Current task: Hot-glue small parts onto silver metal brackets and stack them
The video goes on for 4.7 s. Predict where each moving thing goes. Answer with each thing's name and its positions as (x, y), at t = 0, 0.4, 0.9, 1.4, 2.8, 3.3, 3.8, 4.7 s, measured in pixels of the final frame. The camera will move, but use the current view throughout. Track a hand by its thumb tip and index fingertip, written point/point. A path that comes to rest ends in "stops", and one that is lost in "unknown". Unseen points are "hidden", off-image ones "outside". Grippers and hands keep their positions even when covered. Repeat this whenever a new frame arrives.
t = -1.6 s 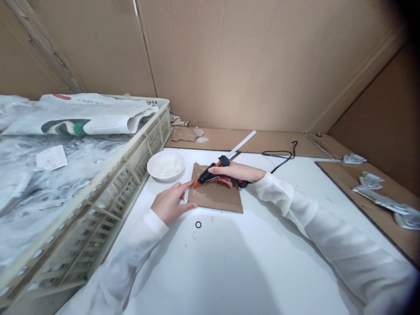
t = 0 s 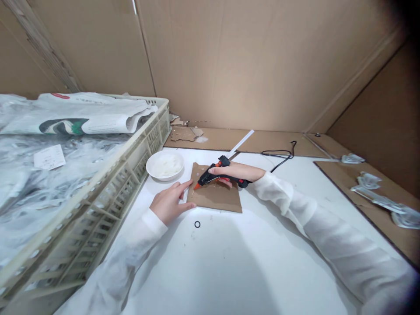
black and orange hot glue gun: (219, 171) (220, 171) (228, 174) (227, 188) (227, 189) (227, 188) stops
right hand: (209, 171)/(228, 184) (211, 171)/(223, 187) (218, 176)/(222, 189) (218, 182)/(227, 203) (217, 184)/(232, 203) (217, 183)/(232, 201) (219, 182)/(235, 202) (221, 182)/(237, 203)

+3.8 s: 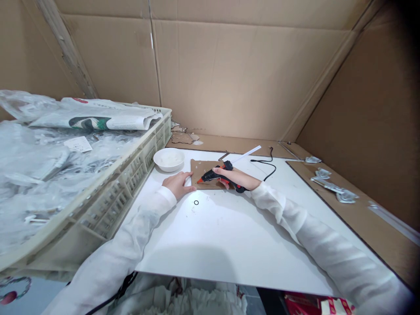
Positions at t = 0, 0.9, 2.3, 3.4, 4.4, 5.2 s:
black and orange hot glue gun: (221, 172) (223, 172) (224, 172) (224, 172) (227, 169) (255, 122)
right hand: (214, 168)/(226, 185) (216, 168)/(228, 185) (218, 167)/(228, 182) (218, 168)/(231, 183) (221, 162)/(228, 179) (267, 105)/(244, 131)

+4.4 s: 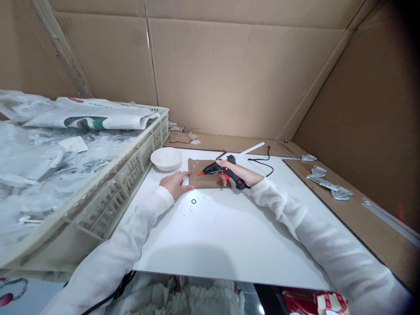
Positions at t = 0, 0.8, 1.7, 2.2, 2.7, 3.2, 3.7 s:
black and orange hot glue gun: (224, 168) (250, 121) (225, 172) stops
left hand: (193, 186)/(189, 173) (192, 189)/(189, 173) (165, 156)/(169, 158) (166, 153)/(171, 145) (177, 209)/(188, 190) (58, 167)/(50, 161) (61, 158)/(79, 116)
right hand: (218, 160)/(225, 178) (261, 103)/(239, 130) (216, 164)/(218, 174) (217, 164)/(223, 180) (217, 167)/(222, 185) (218, 164)/(223, 182) (221, 164)/(224, 183)

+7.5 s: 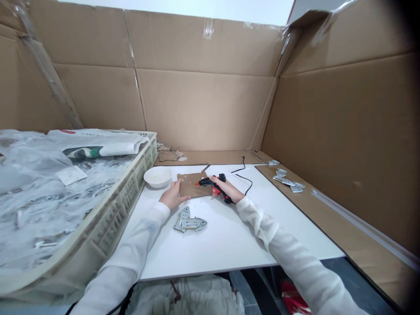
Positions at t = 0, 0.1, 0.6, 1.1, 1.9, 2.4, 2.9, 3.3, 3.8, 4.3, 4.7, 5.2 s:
right hand: (210, 176)/(213, 190) (210, 175)/(214, 190) (212, 176)/(216, 191) (211, 176)/(216, 192) (212, 176)/(214, 190) (211, 176)/(215, 190) (211, 177)/(218, 190) (211, 176)/(217, 190) (212, 177)/(217, 191) stops

